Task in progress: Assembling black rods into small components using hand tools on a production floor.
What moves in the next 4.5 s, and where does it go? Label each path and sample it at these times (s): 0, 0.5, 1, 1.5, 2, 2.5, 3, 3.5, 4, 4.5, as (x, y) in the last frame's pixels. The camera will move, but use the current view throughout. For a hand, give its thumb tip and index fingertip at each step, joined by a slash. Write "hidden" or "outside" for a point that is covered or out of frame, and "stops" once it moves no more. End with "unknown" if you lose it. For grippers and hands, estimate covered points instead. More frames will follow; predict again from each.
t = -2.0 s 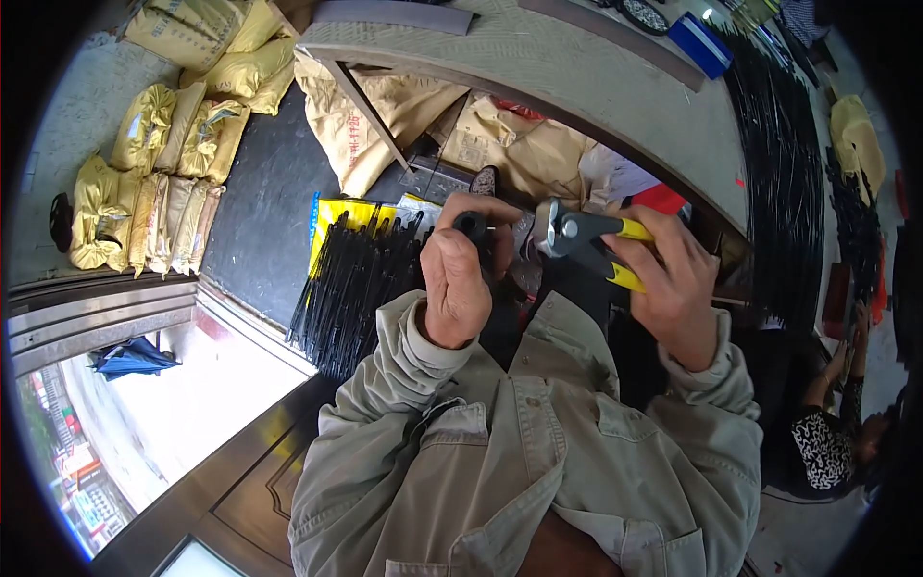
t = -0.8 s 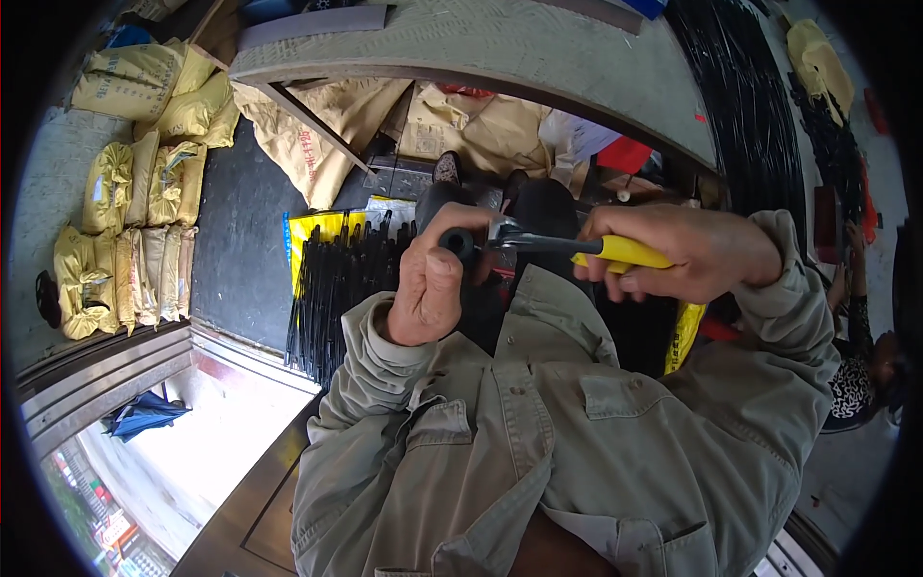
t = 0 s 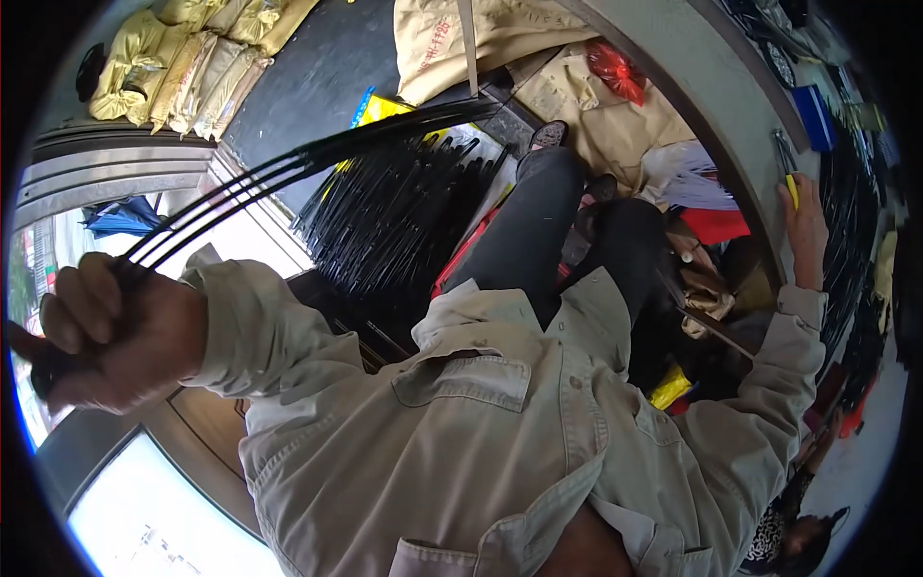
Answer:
yellow-handled end-cutting pliers: (787, 170) (794, 191) stops
black rod bundle with plastic hub: (252, 185) (408, 186) hidden hidden hidden hidden hidden hidden hidden hidden
bundle of thin black rods: hidden hidden hidden (843, 232) hidden hidden (853, 157) (829, 153) (801, 64) (839, 157)
left hand: (57, 355)/(86, 301) (442, 157)/(433, 137) (646, 196)/(664, 177) (777, 282)/(809, 267) (787, 303)/(813, 285) (784, 317)/(797, 311) unknown
right hand: (788, 191)/(798, 178) (808, 254)/(827, 268) (815, 238)/(819, 246) (842, 236)/(836, 241) unknown

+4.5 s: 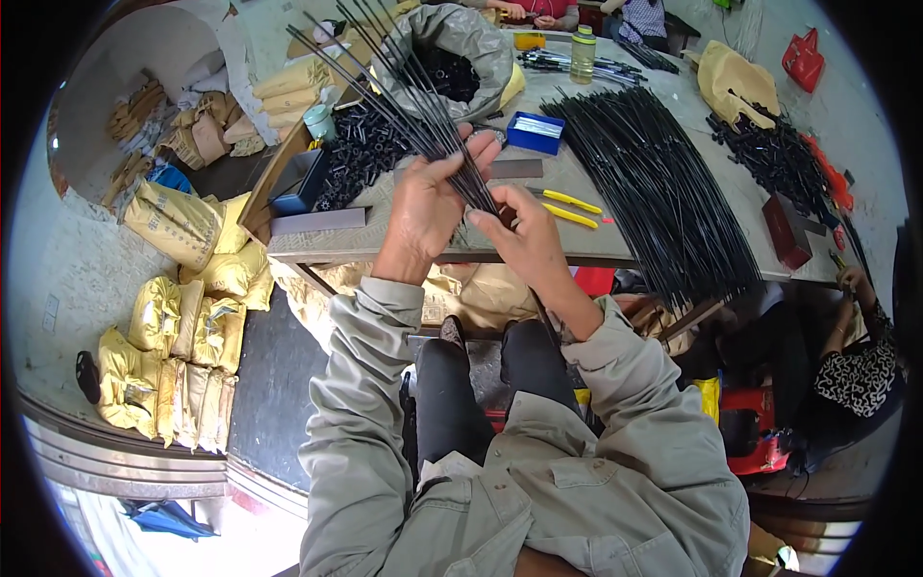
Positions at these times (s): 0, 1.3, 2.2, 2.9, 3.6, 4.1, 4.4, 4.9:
bundle of thin black rods: (469, 180) (437, 192) (392, 222) (444, 228) (461, 241) (462, 229) stops
left hand: (454, 144)/(472, 131) (449, 160)/(453, 139) (396, 190)/(396, 173) (431, 169)/(446, 142) (468, 261)/(474, 213) (457, 247)/(473, 208) (453, 246)/(475, 207) (450, 239)/(473, 210)
right hand: (479, 203)/(488, 202) (624, 120)/(627, 122) (426, 270)/(415, 285) (458, 285)/(449, 284) (492, 279)/(490, 269) (541, 123)/(544, 124) (543, 117)/(541, 115) (498, 155)/(492, 153)

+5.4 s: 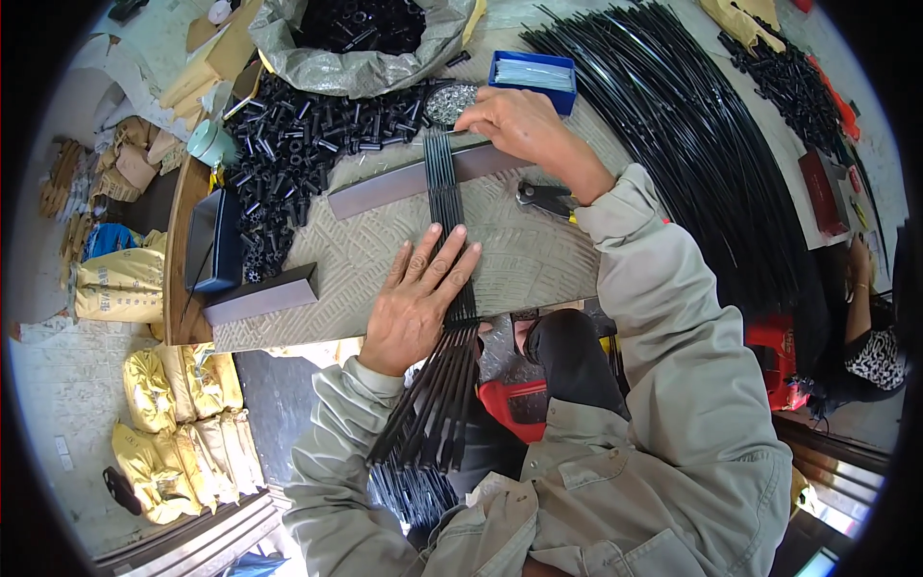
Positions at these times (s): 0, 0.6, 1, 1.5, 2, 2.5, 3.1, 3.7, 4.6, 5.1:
bundle of thin black rods: (459, 286) (460, 285) (459, 289) (457, 292) (457, 297) (461, 312) stops
thin silver wire: (451, 133) (440, 132) (453, 129) (447, 133) hidden hidden (452, 149) (448, 152) (438, 153) (439, 151)
left hand: (487, 324)/(472, 245) (457, 297)/(463, 239) (479, 312)/(468, 240) (470, 309)/(461, 242) (489, 338)/(466, 247) (494, 351)/(468, 263) (493, 353)/(464, 266) unknown
right hand: (475, 127)/(464, 126) (464, 127)/(458, 126) (471, 121)/(468, 117) (469, 125)/(468, 123) (534, 69)/(534, 66) (544, 66)/(544, 65) (488, 139)/(473, 136) (469, 136)/(456, 137) (460, 139)/(456, 137) (466, 131)/(463, 126)

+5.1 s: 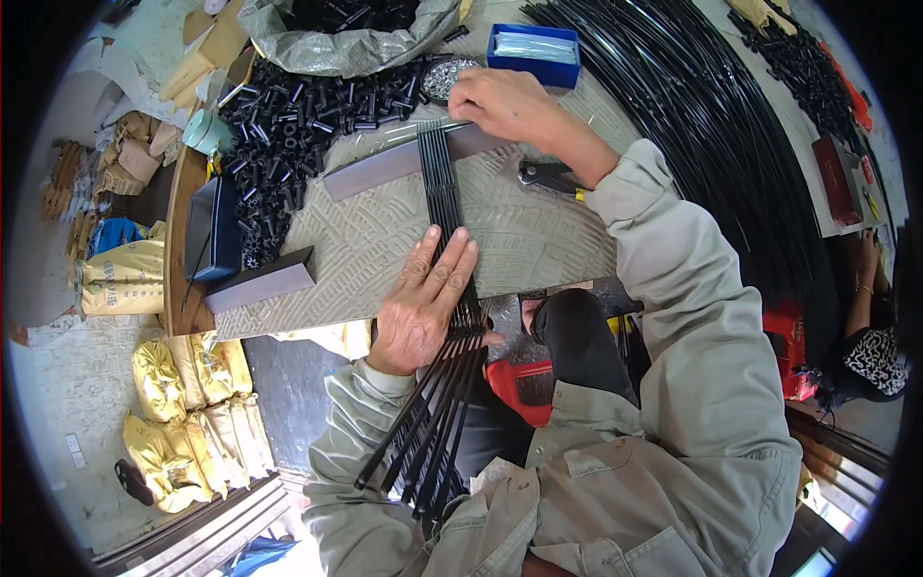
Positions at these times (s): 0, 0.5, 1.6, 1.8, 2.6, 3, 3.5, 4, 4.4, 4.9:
bundle of thin black rods: (463, 296) (464, 280) (439, 370) (442, 370) (444, 398) (446, 399) (492, 376) (448, 356) (503, 353) (496, 437)
thin silver wire: (438, 128) (419, 120) (402, 243) (400, 241) (365, 280) (374, 274) (385, 242) hidden hidden hidden
thin silver wire: hidden hidden (478, 316) (455, 354) (452, 391) (387, 430) hidden hidden hidden hidden
left hand: (496, 330)/(472, 246) (490, 302)/(471, 232) (461, 340)/(472, 287) (463, 343)/(476, 297) (497, 394)/(488, 322) (488, 393)/(464, 302) (515, 316)/(511, 267) (420, 379)/(384, 353) (532, 427)/(526, 415) (494, 473)/(504, 441)
right hand: (466, 107)/(463, 102) (546, 40)/(548, 41) (526, 323)/(490, 319) (549, 328)/(504, 360) (522, 371)/(482, 392) (464, 425)/(401, 433) (652, 515)/(629, 536) (604, 413)/(591, 385) (543, 446)/(531, 437) (533, 462)/(522, 452)

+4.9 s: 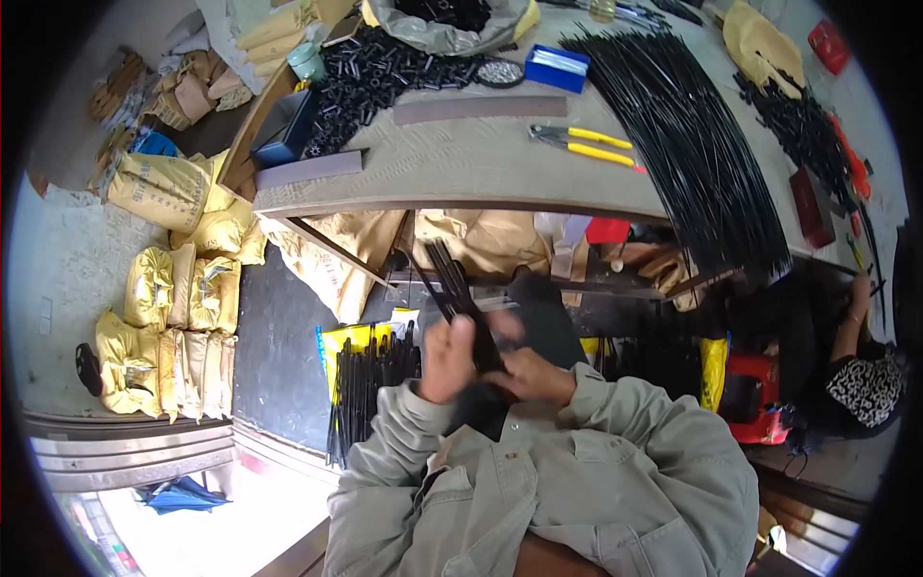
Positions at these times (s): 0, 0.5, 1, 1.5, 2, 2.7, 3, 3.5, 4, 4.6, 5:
bundle of thin black rods: (469, 320) (474, 319) (466, 283) (472, 290) (468, 317) (514, 359) (520, 366) (518, 364) (510, 356) stops
thin silver wire: hidden (462, 264) (464, 257) (475, 254) (493, 263) (527, 281) (528, 291) (518, 289) (509, 282) (501, 283) (498, 292)
thin silver wire: hidden (461, 259) (463, 251) (473, 248) (491, 257) (523, 273) (523, 284) (514, 282) (506, 274) (504, 275) (502, 281)
short black plastic hub: hidden hidden hidden hidden (407, 162) (497, 269) (499, 273) (492, 283) (475, 272) (470, 272) (466, 280)
long black plastic sleeve: hidden hidden hidden hidden (419, 130) (526, 223) (531, 234) (521, 242) (540, 247) (531, 295) (532, 309)
left hand: (463, 319)/(477, 301) (462, 277)/(482, 283) (470, 260)/(481, 266) (473, 260)/(484, 270) (450, 256)/(471, 262) (500, 300)/(496, 299) (508, 307)/(498, 293) (505, 304)/(494, 293) (490, 300)/(479, 280) (484, 304)/(467, 284) (468, 305)/(464, 290)
right hand: (496, 380)/(487, 370) (427, 127)/(406, 139) (449, 19)/(442, 17) (370, 83)/(366, 74) (395, 146)/(387, 142) (496, 244)/(484, 240) (500, 255)/(485, 249) (491, 267)/(478, 258) (508, 252)/(494, 249) (508, 287)/(506, 278) (491, 313)/(493, 317)

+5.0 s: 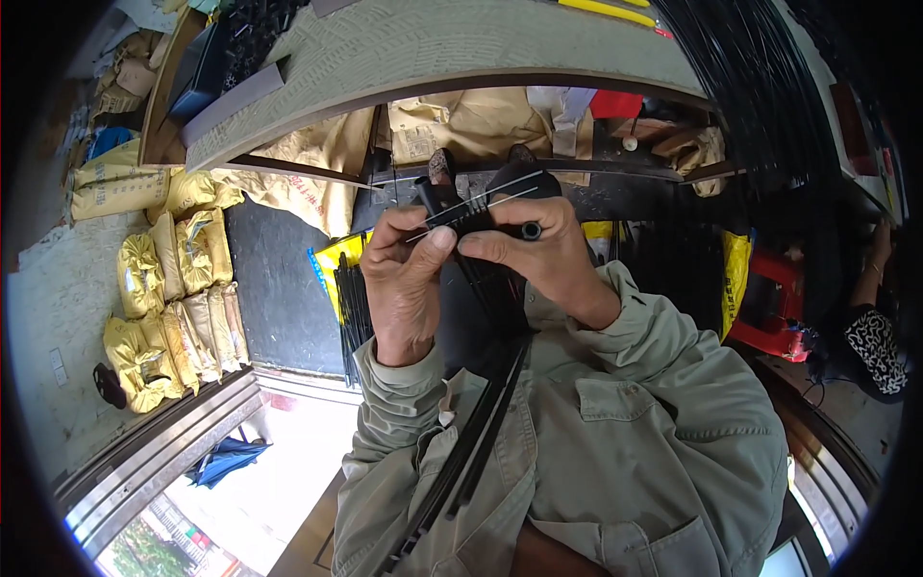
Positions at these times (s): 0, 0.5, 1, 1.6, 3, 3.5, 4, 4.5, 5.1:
bundle of thin black rods: (498, 306) (498, 308) (496, 313) (497, 328) (485, 336) (496, 330) (499, 338) (499, 350) (485, 322)
thin silver wire: (479, 211) (465, 214) (453, 218) (523, 208) (450, 229) (429, 235) (434, 235) (434, 247) hidden
thin silver wire: (483, 195) (465, 203) (452, 208) (521, 203) (449, 217) (422, 225) (424, 226) (423, 238) hidden
short black plastic hub: (431, 201) (420, 206) (421, 213) (473, 217) hidden hidden hidden hidden hidden
long black plastic sleeve: (531, 231) (515, 236) (507, 233) (442, 166) (388, 197) (359, 214) (360, 216) (357, 233) (400, 211)
left hand: (438, 236)/(429, 214) (419, 240)/(420, 209) (432, 245)/(431, 212) (470, 247)/(460, 218) (405, 258)/(419, 217) (385, 271)/(404, 212) (382, 275)/(402, 210) (384, 293)/(409, 226) (389, 281)/(432, 198)
right hand: (471, 244)/(477, 246) (461, 247)/(457, 233) (466, 236)/(464, 227) (426, 198)/(401, 156) (446, 258)/(447, 210) (428, 263)/(428, 258) (433, 269)/(436, 272) (432, 280)/(425, 270) (448, 277)/(443, 270)

